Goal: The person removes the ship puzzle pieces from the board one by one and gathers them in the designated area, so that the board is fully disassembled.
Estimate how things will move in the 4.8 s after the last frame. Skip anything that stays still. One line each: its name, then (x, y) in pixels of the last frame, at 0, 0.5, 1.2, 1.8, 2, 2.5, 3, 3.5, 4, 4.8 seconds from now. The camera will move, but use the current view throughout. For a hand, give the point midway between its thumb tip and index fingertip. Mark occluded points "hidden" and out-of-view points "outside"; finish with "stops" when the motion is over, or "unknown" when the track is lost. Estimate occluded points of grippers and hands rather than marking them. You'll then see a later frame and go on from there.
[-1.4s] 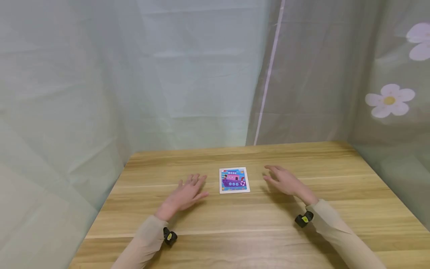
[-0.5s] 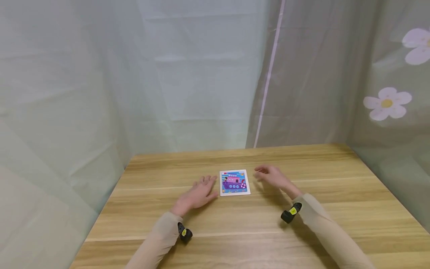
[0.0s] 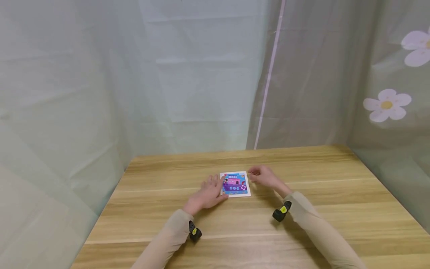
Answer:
light blue corner puzzle piece: (242, 176) (242, 176) (242, 176) (240, 175) (240, 175) (243, 174) (250, 172) (254, 172) stops
left hand: (219, 186) (226, 186) (232, 190) unknown
right hand: (241, 175) (238, 176) (236, 178) (235, 176) (234, 173) (238, 170) (244, 169) (248, 168) (250, 169) (249, 172)

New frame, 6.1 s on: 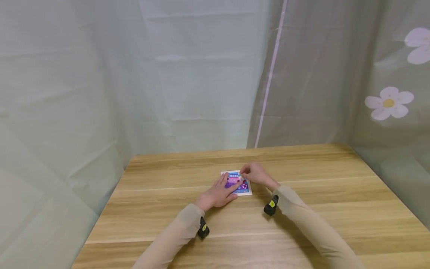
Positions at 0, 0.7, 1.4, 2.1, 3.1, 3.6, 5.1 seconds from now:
blue puzzle piece with ship windows: (234, 176) (234, 176) (235, 173) (250, 170) (269, 168) (271, 170) hidden
right hand: (234, 175) (233, 177) (233, 174) (248, 169) (266, 166) (268, 168) (253, 168)

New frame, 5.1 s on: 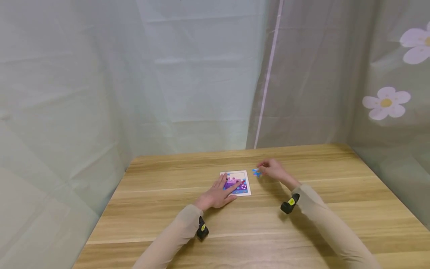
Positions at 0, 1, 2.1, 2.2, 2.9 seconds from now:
right hand: (251, 168) (235, 175) (230, 174) (228, 173) (224, 175)

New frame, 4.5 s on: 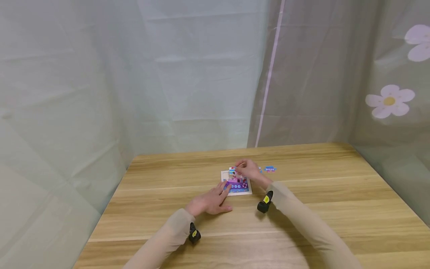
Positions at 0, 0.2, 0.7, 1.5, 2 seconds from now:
red, white and blue corner puzzle piece: (232, 171) (237, 170) (247, 169) (262, 166) (270, 165)
right hand: (228, 168) (232, 168) (243, 167) (258, 164) (267, 163)

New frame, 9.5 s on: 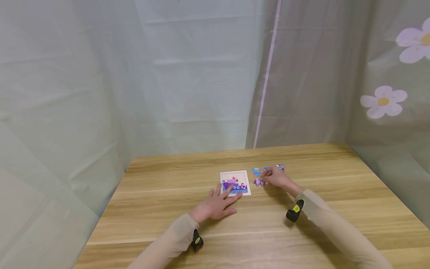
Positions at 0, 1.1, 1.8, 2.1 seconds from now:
right hand: (254, 180) (253, 176) (238, 175) (233, 177)

